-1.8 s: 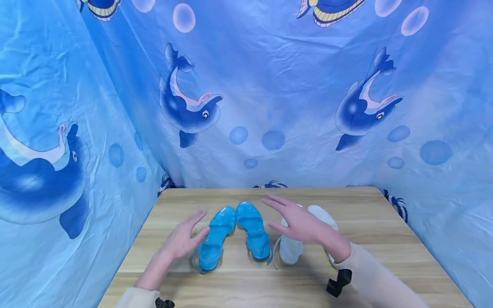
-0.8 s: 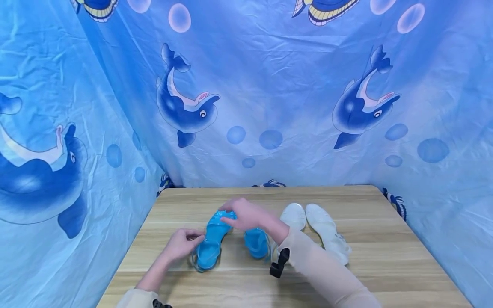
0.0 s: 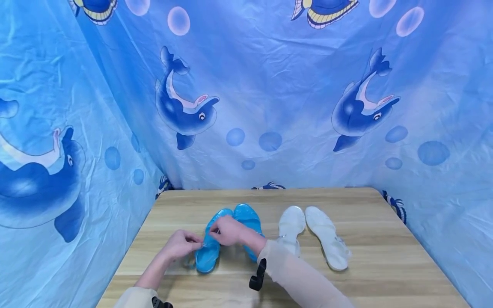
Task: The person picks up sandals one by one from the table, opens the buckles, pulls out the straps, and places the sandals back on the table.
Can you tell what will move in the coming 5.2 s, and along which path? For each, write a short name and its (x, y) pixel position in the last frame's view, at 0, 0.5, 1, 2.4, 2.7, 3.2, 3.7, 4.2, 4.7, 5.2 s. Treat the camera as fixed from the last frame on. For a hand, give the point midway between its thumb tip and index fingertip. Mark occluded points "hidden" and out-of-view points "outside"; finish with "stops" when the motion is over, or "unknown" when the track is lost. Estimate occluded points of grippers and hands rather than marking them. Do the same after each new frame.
right hand: (204, 238) (199, 248) (198, 248) (197, 251) (196, 251) (201, 252) (198, 249) stops

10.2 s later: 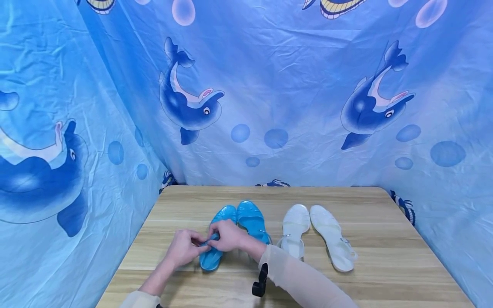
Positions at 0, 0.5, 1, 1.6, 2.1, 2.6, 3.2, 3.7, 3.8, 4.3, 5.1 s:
right hand: (201, 244) (204, 244) (204, 244) (202, 245) (201, 245) (202, 245) (203, 245) (204, 245) (204, 244) (201, 241) (211, 233)

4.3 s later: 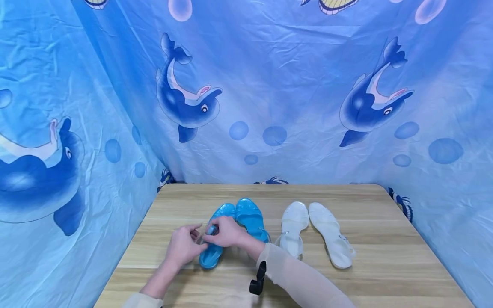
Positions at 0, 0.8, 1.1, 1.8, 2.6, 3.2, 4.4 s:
right hand: (200, 239) (210, 231) (207, 239) (207, 243) (206, 243) (208, 241) (209, 240)

